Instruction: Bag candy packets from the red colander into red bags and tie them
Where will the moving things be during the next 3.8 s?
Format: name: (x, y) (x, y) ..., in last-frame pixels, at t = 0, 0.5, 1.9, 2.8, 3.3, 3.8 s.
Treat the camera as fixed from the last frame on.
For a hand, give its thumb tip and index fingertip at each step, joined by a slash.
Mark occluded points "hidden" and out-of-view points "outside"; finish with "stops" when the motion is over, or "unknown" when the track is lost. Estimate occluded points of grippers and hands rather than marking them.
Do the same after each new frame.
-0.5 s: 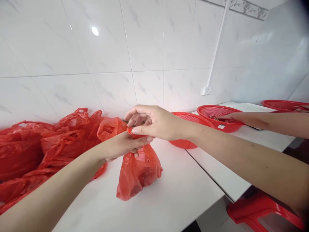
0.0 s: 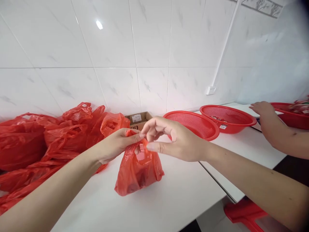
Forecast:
red plastic bag of candy packets: (139, 168) (146, 168) (146, 158) (151, 159) (150, 161) (153, 167)
left hand: (146, 137)/(146, 147) (139, 143)/(144, 139) (134, 149)/(135, 147) (143, 156)/(143, 146) (137, 158)/(139, 157) (132, 164)/(140, 165)
right hand: (148, 141)/(145, 133) (148, 140)/(144, 144) (155, 147)/(159, 147) (160, 141)/(162, 144) (164, 139)/(167, 143) (164, 141)/(166, 144)

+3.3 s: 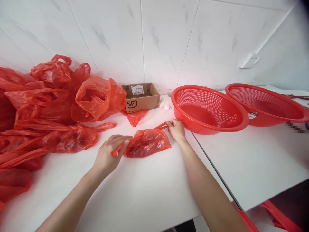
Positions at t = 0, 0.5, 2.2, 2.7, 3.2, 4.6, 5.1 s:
red plastic bag of candy packets: (147, 143) (149, 151) (71, 164) stops
left hand: (128, 143)/(133, 140) (118, 153)/(131, 153) unknown
right hand: (167, 122)/(169, 127) (167, 124)/(169, 128) (165, 125)/(165, 126) (161, 128)/(164, 128) (114, 172)/(119, 164) outside outside

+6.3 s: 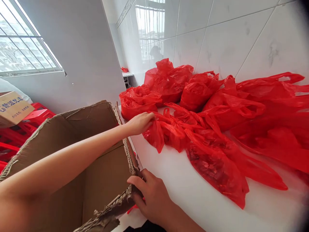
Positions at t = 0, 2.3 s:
large open cardboard box: (72, 168) (93, 146)
left hand: (151, 122)/(154, 121) (136, 111)/(140, 108)
right hand: (138, 194)/(128, 182) (133, 189)/(131, 185)

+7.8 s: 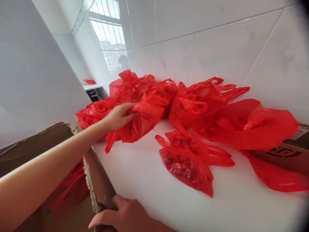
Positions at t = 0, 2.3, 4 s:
red plastic bag of candy packets: (186, 168) (186, 168) (179, 171)
large open cardboard box: (53, 180) outside (70, 168)
small tied red candy bag: (141, 120) (89, 196) hidden
left hand: (141, 118)/(142, 116) (93, 191)/(93, 187) (167, 163)/(169, 162)
right hand: outside/(85, 231) (113, 229)/outside outside/(86, 227)

